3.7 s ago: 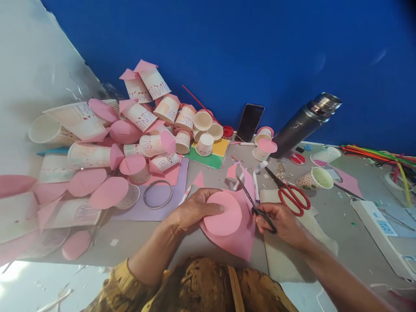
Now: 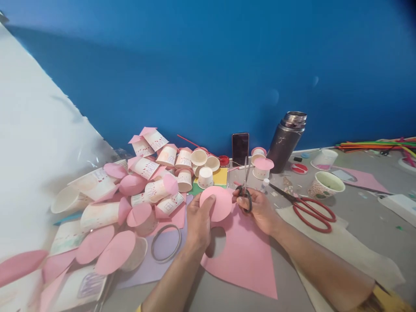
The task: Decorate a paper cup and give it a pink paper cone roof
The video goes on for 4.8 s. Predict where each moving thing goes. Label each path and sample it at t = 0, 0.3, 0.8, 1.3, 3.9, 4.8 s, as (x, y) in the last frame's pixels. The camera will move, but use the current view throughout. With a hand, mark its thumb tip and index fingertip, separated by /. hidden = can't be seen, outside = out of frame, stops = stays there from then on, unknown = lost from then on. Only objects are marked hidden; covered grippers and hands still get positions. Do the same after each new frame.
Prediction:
pink paper circle: hidden (228, 207) (218, 209) (208, 208) (213, 212) (212, 212)
black-handled scissors: (244, 188) (250, 186) (244, 186) (234, 213) (239, 222) (238, 222)
right hand: (234, 201)/(235, 199) (234, 201)/(239, 195) (242, 190)/(236, 202) (236, 214)/(233, 228) (238, 231)/(248, 245) (233, 235)/(252, 243)

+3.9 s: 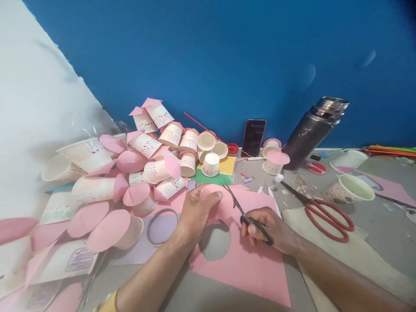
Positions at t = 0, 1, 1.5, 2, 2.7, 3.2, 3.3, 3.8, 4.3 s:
pink paper circle: (216, 202) (216, 201) (217, 201) (232, 211) (236, 197) (232, 213) (224, 205) (217, 198) (217, 199)
black-handled scissors: (246, 218) (244, 217) (246, 213) (257, 200) (267, 190) (257, 198) (255, 199) (246, 214) (245, 213)
left hand: (223, 192)/(221, 196) (222, 192)/(221, 195) (223, 188)/(221, 191) (239, 199)/(237, 199) (232, 195)/(226, 201) (239, 207)/(235, 204) (232, 196)/(228, 194) (223, 187)/(218, 185) (222, 186)/(218, 184)
right hand: (246, 228)/(252, 242) (238, 231)/(257, 241) (245, 220)/(245, 236) (242, 218)/(248, 214) (257, 201)/(255, 201) (248, 212)/(247, 214) (254, 208)/(245, 218) (247, 223)/(242, 237) (244, 225)/(247, 237)

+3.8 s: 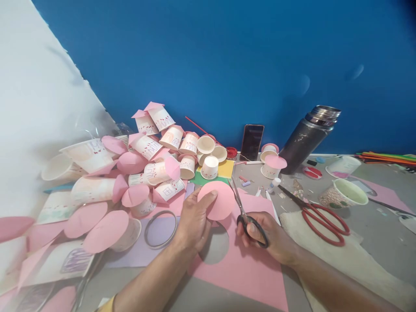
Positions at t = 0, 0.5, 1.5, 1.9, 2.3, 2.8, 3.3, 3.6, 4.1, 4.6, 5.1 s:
black-handled scissors: (244, 216) (243, 216) (242, 214) (244, 211) (254, 207) (256, 199) (242, 218) stops
left hand: (222, 188)/(217, 187) (221, 188)/(217, 187) (221, 188)/(217, 187) (219, 187)/(217, 187) (225, 191)/(222, 189) (232, 198)/(227, 193) (223, 192)/(219, 192) stops
right hand: (245, 224)/(240, 239) (242, 226)/(245, 240) (237, 224)/(247, 239) (245, 217)/(240, 235) (238, 225)/(240, 218) (247, 206)/(245, 216) (241, 225)/(238, 238) (239, 228)/(243, 241) (237, 228)/(246, 241) (235, 227)/(247, 241) (238, 225)/(243, 240)

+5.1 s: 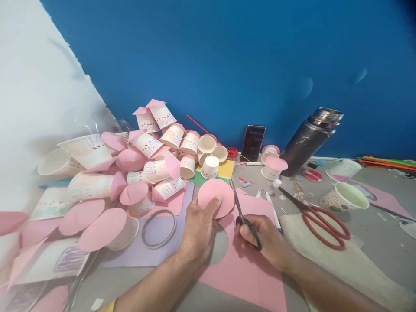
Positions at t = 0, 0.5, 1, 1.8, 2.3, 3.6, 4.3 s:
pink paper circle: (216, 198) (236, 225) (242, 213) (238, 203) (241, 205) (242, 212) (242, 213)
black-handled scissors: (242, 218) (262, 202) (268, 195) (268, 204) (268, 199) (262, 201) (262, 202)
left hand: (224, 193)/(220, 190) (243, 225)/(244, 215) (229, 197)/(225, 208) (241, 209)/(241, 212) (243, 210)/(237, 211) (243, 210)/(238, 213) (242, 210)/(237, 223)
right hand: (239, 226)/(243, 242) (246, 215)/(246, 211) (251, 208)/(255, 207) (247, 221)/(248, 202) (248, 212)/(251, 203) (247, 217)/(252, 212) (244, 215)/(251, 212)

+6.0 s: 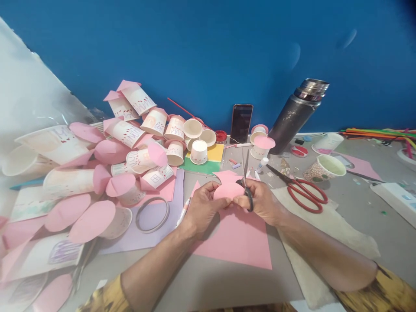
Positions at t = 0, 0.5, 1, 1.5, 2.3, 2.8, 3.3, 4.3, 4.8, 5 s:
pink paper circle: (228, 192) (230, 193) (229, 192) (227, 189) (204, 173) (207, 178) stops
black-handled scissors: (246, 184) (245, 185) (247, 182) (249, 175) (240, 188) (231, 204) stops
left hand: (236, 200)/(225, 194) (238, 201)/(225, 198) (232, 198)/(221, 195) (224, 198)/(224, 193) (203, 177)/(200, 179) (206, 179)/(204, 180) stops
right hand: (230, 201)/(238, 197) (236, 206)/(236, 199) (231, 200)/(238, 193) (236, 190)/(237, 184) (232, 195)/(236, 202) (222, 220)/(238, 222) (220, 219)/(242, 224) stops

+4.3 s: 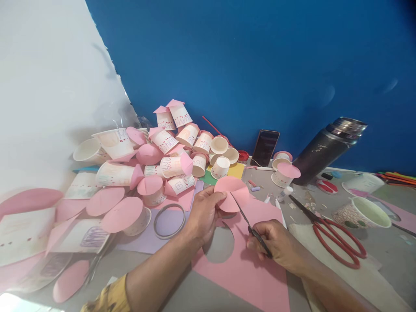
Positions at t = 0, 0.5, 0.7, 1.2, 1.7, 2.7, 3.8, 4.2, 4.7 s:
pink paper circle: (231, 193) (231, 194) (231, 194) (231, 194) (225, 187) (254, 221) (249, 215) (242, 202) (248, 221)
black-handled scissors: (251, 228) (251, 229) (251, 229) (251, 229) (252, 227) (243, 212) (245, 219) (249, 224) hidden
left hand: (232, 193)/(227, 196) (230, 193)/(227, 198) (230, 194)/(228, 197) (228, 194)/(225, 200) (222, 189)/(221, 189) (251, 219)/(249, 228) (244, 213)/(242, 218) (242, 202)/(234, 200) (251, 216)/(248, 206)
right hand: (241, 242)/(262, 255) (240, 240)/(262, 258) (239, 241)/(262, 257) (240, 241)/(262, 258) (242, 240)/(267, 242) (250, 227)/(254, 233) (257, 229)/(255, 229) (250, 226)/(250, 220) (259, 229)/(264, 230)

